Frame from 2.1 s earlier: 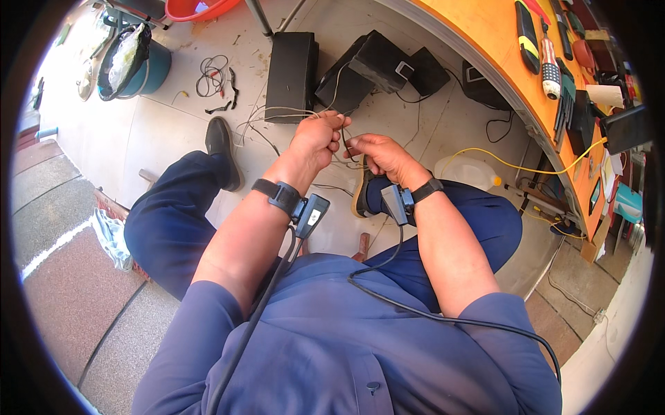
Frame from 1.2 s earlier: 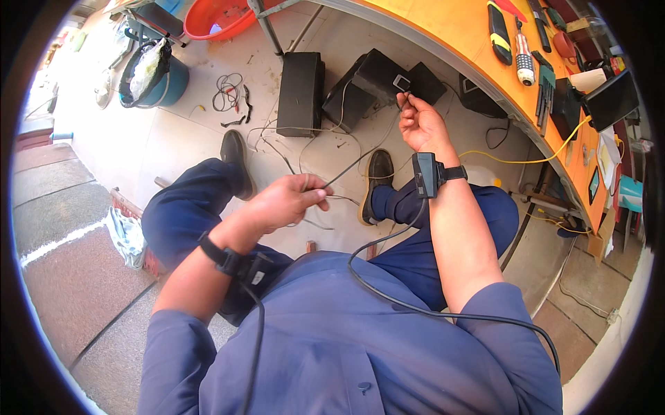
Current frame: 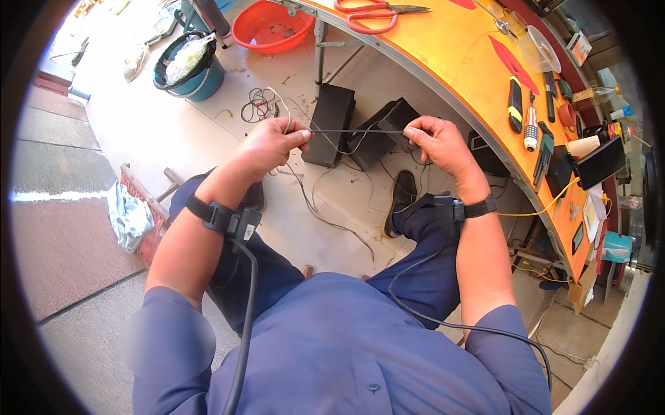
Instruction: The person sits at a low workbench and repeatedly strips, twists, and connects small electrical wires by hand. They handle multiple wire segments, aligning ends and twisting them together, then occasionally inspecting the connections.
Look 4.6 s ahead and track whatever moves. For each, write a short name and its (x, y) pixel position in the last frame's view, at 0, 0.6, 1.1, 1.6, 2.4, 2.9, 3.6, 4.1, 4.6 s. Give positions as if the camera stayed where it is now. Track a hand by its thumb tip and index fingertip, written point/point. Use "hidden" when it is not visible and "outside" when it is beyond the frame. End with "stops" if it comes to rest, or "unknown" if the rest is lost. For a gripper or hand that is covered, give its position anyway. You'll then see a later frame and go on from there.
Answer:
thin black wire: (356, 131) (366, 158) (352, 112) (351, 108) (385, 180) (413, 92) (452, 106) (443, 118) (451, 116)
thin grey-white wire: (286, 109) (302, 103) (303, 104) (293, 104) (369, 137) (363, 99) (363, 101) (359, 101) (339, 104)
left hand: (310, 133)/(310, 138) (326, 129)/(325, 136) (330, 123)/(328, 128) (317, 119)/(316, 124) (360, 138)/(350, 138) (295, 107)/(292, 114) (248, 95)/(245, 101) (233, 89)/(230, 93) (220, 91)/(218, 97)
right hand: (405, 131)/(405, 137) (341, 134)/(338, 142) (356, 110)/(349, 118) (365, 101)/(359, 107) (364, 106)/(363, 107) (420, 83)/(414, 86) (462, 98)/(455, 99) (454, 111)/(447, 112) (461, 107)/(455, 108)

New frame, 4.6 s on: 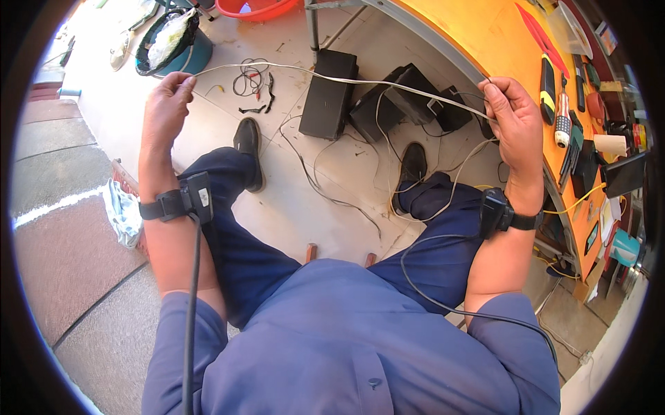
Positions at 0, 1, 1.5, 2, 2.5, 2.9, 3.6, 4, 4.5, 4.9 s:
thin black wire: (474, 95) (448, 101) (451, 92) (374, 107) (355, 107) (355, 99) (353, 99) (387, 170) stops
thin grey-white wire: (332, 79) (345, 44) (263, 66) (343, 130) (353, 129) (355, 117) (350, 110) (345, 107) (386, 150) (386, 151)
left hand: (194, 75)/(195, 80) (180, 76)/(181, 78) (215, 77)/(215, 76) (325, 126)/(323, 122) (345, 130)/(346, 121) (336, 115)/(339, 113) (318, 109)/(321, 105) (313, 106)/(315, 102) (308, 102)/(311, 97) (311, 97)/(311, 99)
right hand: (487, 87)/(479, 86) (471, 91)/(464, 89) (458, 83)/(448, 83) (390, 95)/(376, 96) (356, 114)/(348, 118) (362, 108)/(354, 112) (363, 103)/(358, 111) (362, 102)/(357, 110) (365, 102)/(359, 110) (367, 99)/(362, 107)

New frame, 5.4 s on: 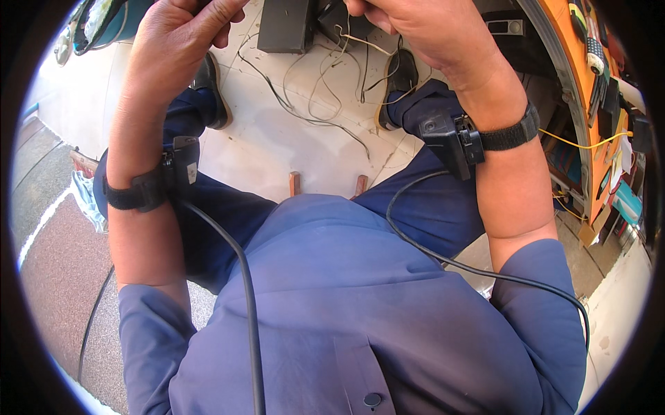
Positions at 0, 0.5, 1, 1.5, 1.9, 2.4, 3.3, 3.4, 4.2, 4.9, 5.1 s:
thin black wire: (366, 71) (365, 70) (365, 70) (364, 57) outside outside outside outside outside outside outside
thin grey-white wire: (364, 41) (363, 41) (362, 40) outside outside outside outside outside (321, 12) stops
left hand: outside outside/(237, 0) outside (240, 3)/(248, 1) outside/(247, 7) (265, 7)/(262, 16) (284, 4)/(280, 15) (288, 2)/(283, 14) (322, 55)/(314, 55) (289, 0)/outside (290, 3)/(286, 4)
right hand: outside outside outside outside outside outside outside/(314, 4) outside/(316, 2) outside outside/(314, 6) outside/(310, 6)

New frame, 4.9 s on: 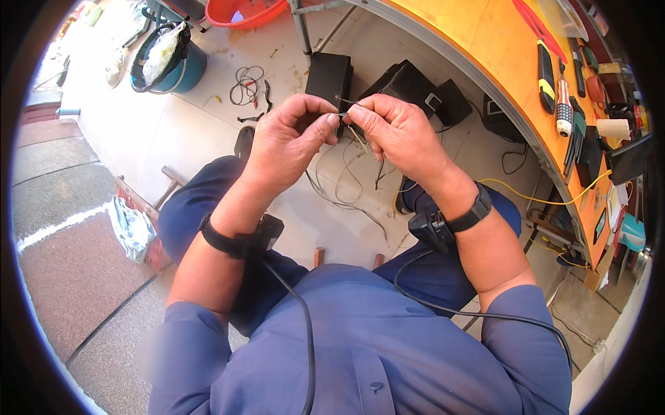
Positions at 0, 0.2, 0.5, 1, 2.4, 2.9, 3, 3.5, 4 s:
thin black wire: (348, 103) (349, 107) (360, 101) (375, 99) (386, 99) (389, 99) (389, 100) (373, 117) (384, 103)
left hand: (334, 119)/(332, 115) (335, 121)/(331, 121) (335, 120)/(328, 120) (337, 121)/(337, 113) (340, 118)/(338, 118) (342, 118)/(340, 118) (341, 118)/(338, 118) (341, 118)/(344, 125) (345, 124)/(343, 120)

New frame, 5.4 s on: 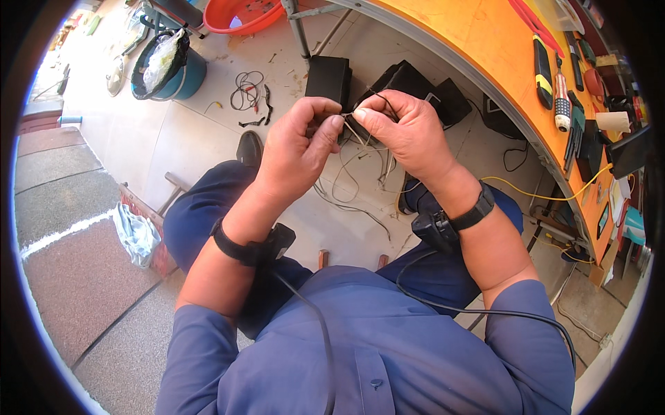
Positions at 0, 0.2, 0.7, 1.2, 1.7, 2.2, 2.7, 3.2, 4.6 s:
thin black wire: (387, 103) (385, 100) (368, 127) (383, 106) (394, 98) (368, 125) (382, 106) (368, 122) (392, 95)
thin grey-white wire: (353, 132) (352, 138) (347, 135) (355, 142) (354, 137) (349, 134) (356, 144) (347, 132) (377, 155)
left hand: (340, 120)/(338, 115) (342, 126)/(338, 111) (338, 121)/(342, 129) (343, 130)/(345, 124) (344, 127)/(340, 111) (344, 130)/(344, 134) (344, 133)/(346, 126) (342, 131)/(342, 128) (376, 177)/(367, 169)
right hand: (359, 114)/(358, 119) (362, 113)/(360, 121) (357, 127)/(357, 122) (359, 123)/(360, 128) (366, 110)/(366, 115) (357, 127)/(359, 127) (360, 124)/(358, 126) (357, 127)/(357, 124) (366, 102)/(365, 107)

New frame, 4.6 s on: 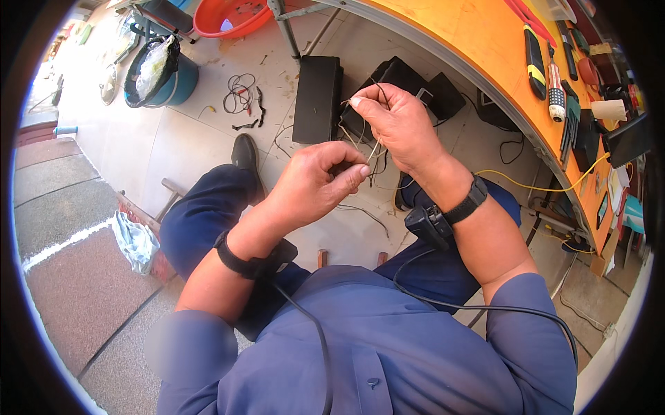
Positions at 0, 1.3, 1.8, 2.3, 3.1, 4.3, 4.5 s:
thin black wire: (381, 92) (343, 113) (353, 99) (348, 114) (336, 123) (340, 127) (339, 132)
thin grey-white wire: (369, 154) (338, 121) (342, 129) (337, 138) (332, 126) (338, 130) (336, 134)
left hand: (368, 175)/(359, 168) (338, 129)/(331, 130) (342, 143)/(334, 140) (319, 116)/(323, 112) (328, 122)/(329, 121) (333, 131)/(331, 126) (333, 133)/(330, 130)
right hand: (355, 101)/(355, 106) (344, 122)/(343, 132) (349, 107)/(345, 119) (345, 116)/(338, 141) (344, 119)/(337, 134) (345, 126)/(337, 146) (344, 132)/(337, 144)

